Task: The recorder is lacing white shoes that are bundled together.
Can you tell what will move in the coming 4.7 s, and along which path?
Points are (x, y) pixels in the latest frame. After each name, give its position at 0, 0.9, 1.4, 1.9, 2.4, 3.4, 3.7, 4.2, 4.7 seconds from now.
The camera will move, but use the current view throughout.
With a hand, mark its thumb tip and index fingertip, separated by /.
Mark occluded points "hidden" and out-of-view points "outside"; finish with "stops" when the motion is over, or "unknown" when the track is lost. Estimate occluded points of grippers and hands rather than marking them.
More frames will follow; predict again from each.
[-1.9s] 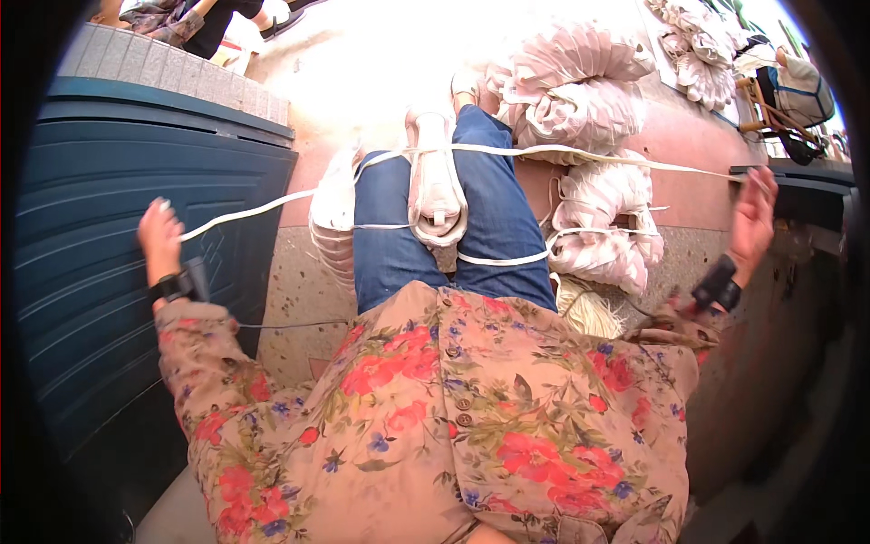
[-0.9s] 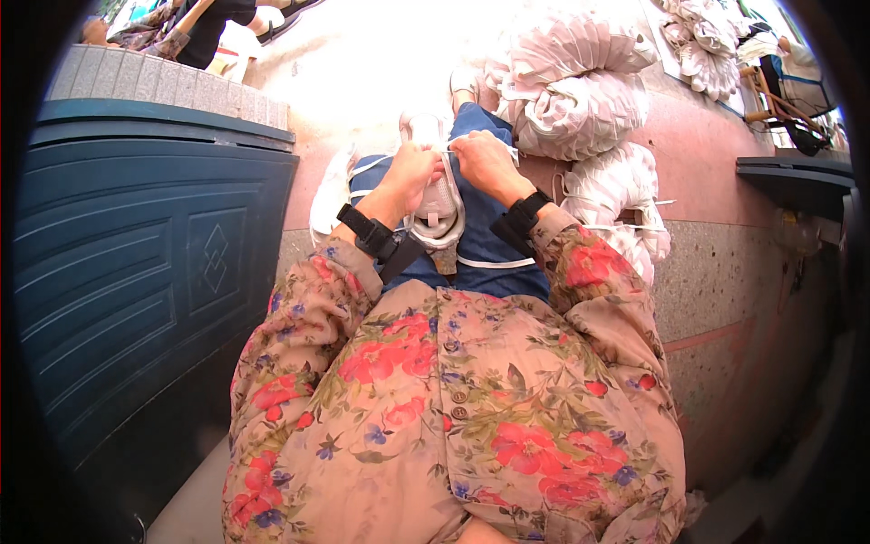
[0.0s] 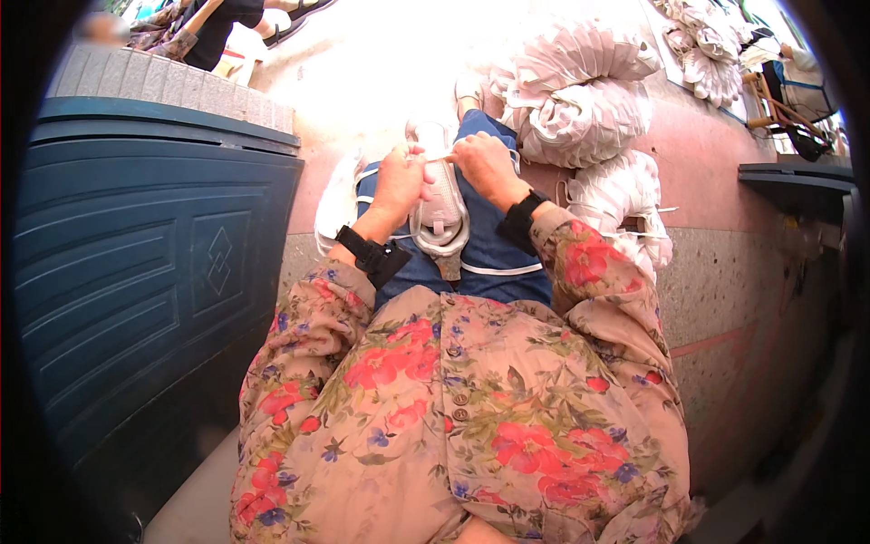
white shoelace: (438, 159) (451, 158) (445, 163) (452, 180) (444, 174) (436, 167) (439, 165) (430, 169) (427, 166)
left hand: (426, 158)/(427, 155) (447, 176)/(441, 176) (441, 187)/(434, 185) (438, 141)/(440, 139) (430, 141)/(438, 134) (426, 166)/(421, 168) (427, 164)/(421, 163) (422, 179)/(419, 173) (428, 184)/(426, 170)
right hand: (451, 161)/(460, 160) (457, 170)/(458, 166) (456, 184)/(453, 170) (783, 275)/(778, 282) unknown

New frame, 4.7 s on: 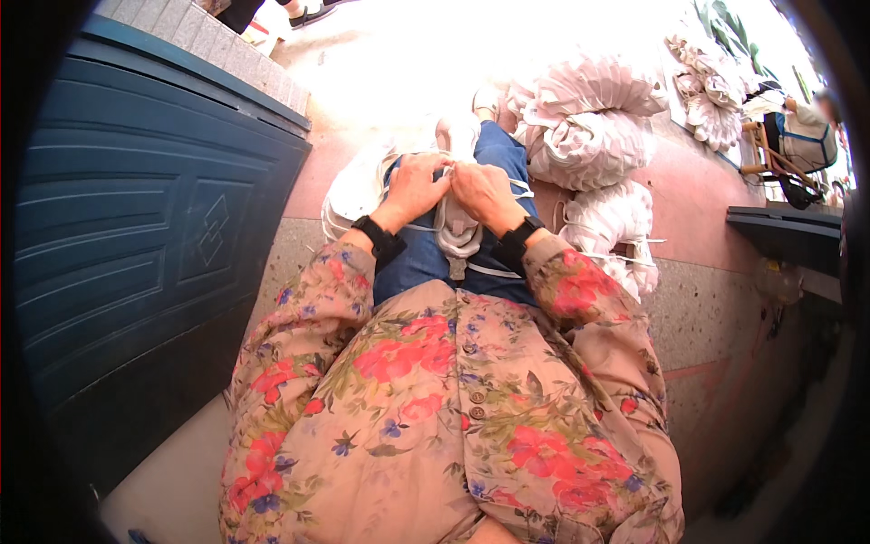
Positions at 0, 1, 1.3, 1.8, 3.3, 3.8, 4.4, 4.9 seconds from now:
white shoelace: (450, 163) (473, 169) (475, 169) (477, 166) (466, 148) (596, 106) (467, 149) (449, 168)
left hand: (449, 181)/(448, 167) (469, 176)/(472, 184) (471, 183)/(474, 188) (448, 159)/(443, 155) (454, 139)/(454, 136) (442, 177)/(444, 168) (169, 152)/(164, 168) (375, 169)/(380, 178)
right hand: (458, 183)/(463, 185) (485, 174)/(467, 171) (487, 174)/(469, 173) (613, 157)/(596, 151) unknown

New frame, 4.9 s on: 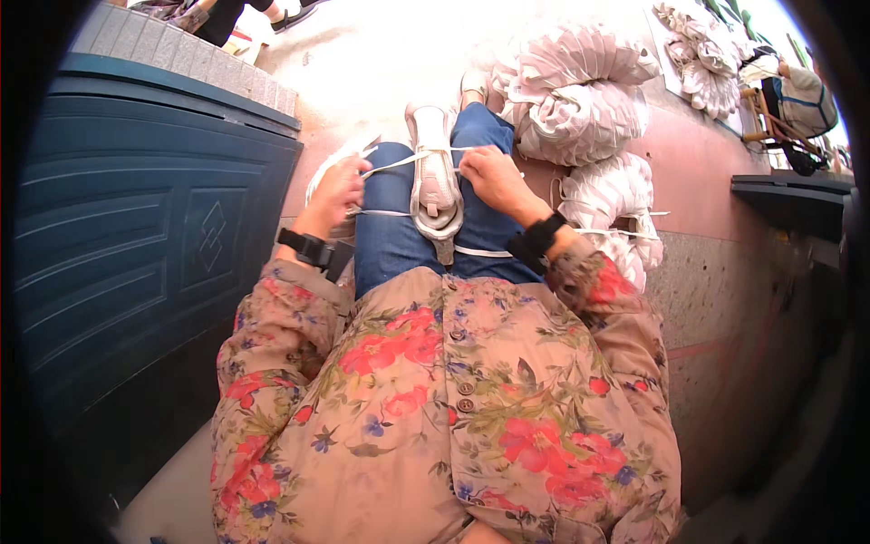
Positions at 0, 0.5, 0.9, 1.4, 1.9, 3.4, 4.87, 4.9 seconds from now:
white shoelace: (431, 151) (431, 148) (429, 149) (433, 147) (432, 147) (454, 140) (446, 149) (450, 149)
left hand: (357, 159)/(363, 168) (406, 165)/(409, 170) (403, 162)/(403, 161) (397, 168)/(399, 168) (410, 152)/(409, 153) (443, 145)/(438, 132) (417, 140)/(421, 133) (417, 140)/(421, 132)
right hand: (466, 171)/(466, 170) (463, 153)/(461, 151) (460, 155)/(455, 154) (455, 154)/(462, 151) (457, 154)/(463, 154) (455, 158)/(454, 155) (597, 76)/(594, 75) (552, 90)/(547, 91)

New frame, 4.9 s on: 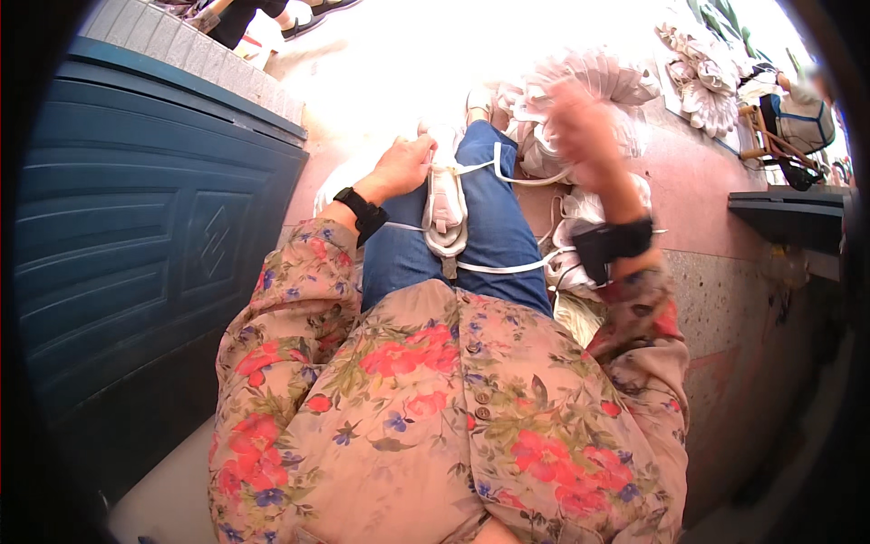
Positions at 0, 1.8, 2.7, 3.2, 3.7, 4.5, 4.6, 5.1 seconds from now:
white shoelace: (457, 169) (433, 171) (442, 171) (442, 173) (444, 173) (459, 170) (457, 169) (450, 158)
left hand: (424, 158)/(428, 151) (307, 119)/(309, 133) (418, 182)/(419, 188) (419, 180)/(418, 183) (431, 179)/(426, 183) (451, 171)/(446, 166) (451, 169)/(447, 163) (468, 137)/(461, 121)

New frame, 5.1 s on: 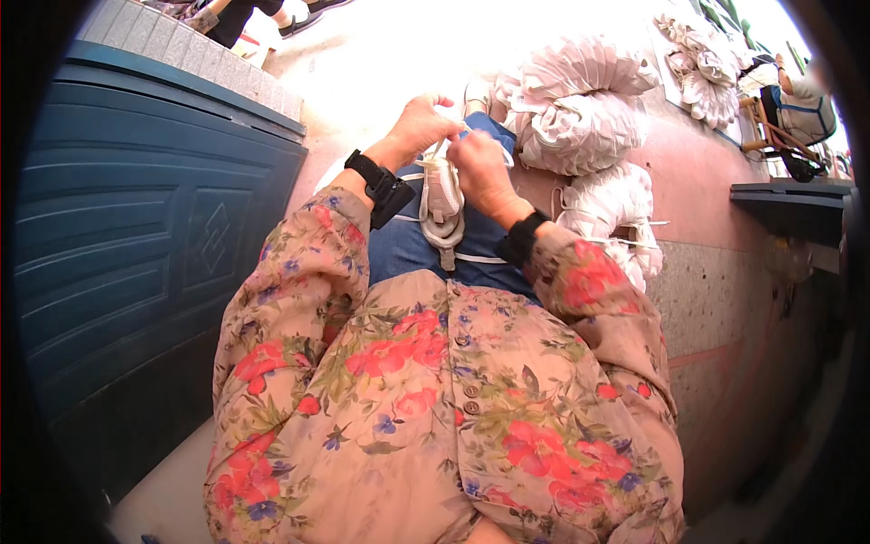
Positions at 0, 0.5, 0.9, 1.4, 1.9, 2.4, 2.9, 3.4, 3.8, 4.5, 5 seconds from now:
white shoelace: (444, 147) (455, 166) (438, 162) (429, 162) (431, 166) (437, 170) (440, 159) (433, 166) (431, 170) (444, 170) (445, 172)
left hand: (462, 125)/(455, 110) (427, 136)/(430, 128) (411, 159)/(416, 138) (412, 153)/(412, 136) (413, 153)/(419, 141) (428, 160)/(431, 158) (425, 158)/(425, 165) (170, 132)/(180, 129) (387, 160)/(392, 164) (434, 181)/(430, 185) (435, 183)/(433, 183)

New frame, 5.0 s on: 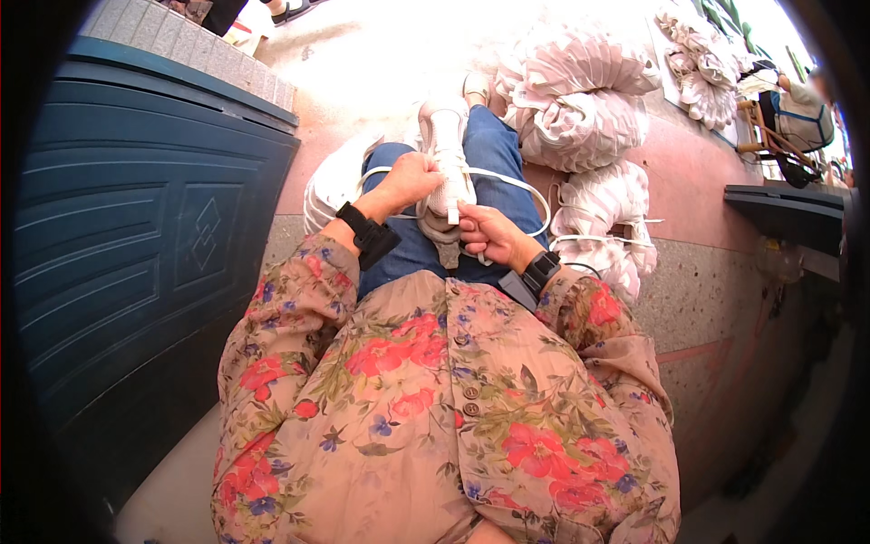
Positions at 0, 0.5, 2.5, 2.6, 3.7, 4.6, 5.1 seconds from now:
left hand: (440, 179)/(437, 180) (442, 170)/(445, 156) (403, 90)/(390, 67) (406, 105)/(394, 80) (427, 167)/(417, 136) (401, 159)/(386, 134) (421, 175)/(417, 154)
right hand: (461, 202)/(465, 215) (460, 201)/(462, 215) (456, 169)/(457, 167) (456, 169)/(457, 167) (453, 163)/(454, 156) (452, 158)/(456, 153) (443, 172)/(447, 156)

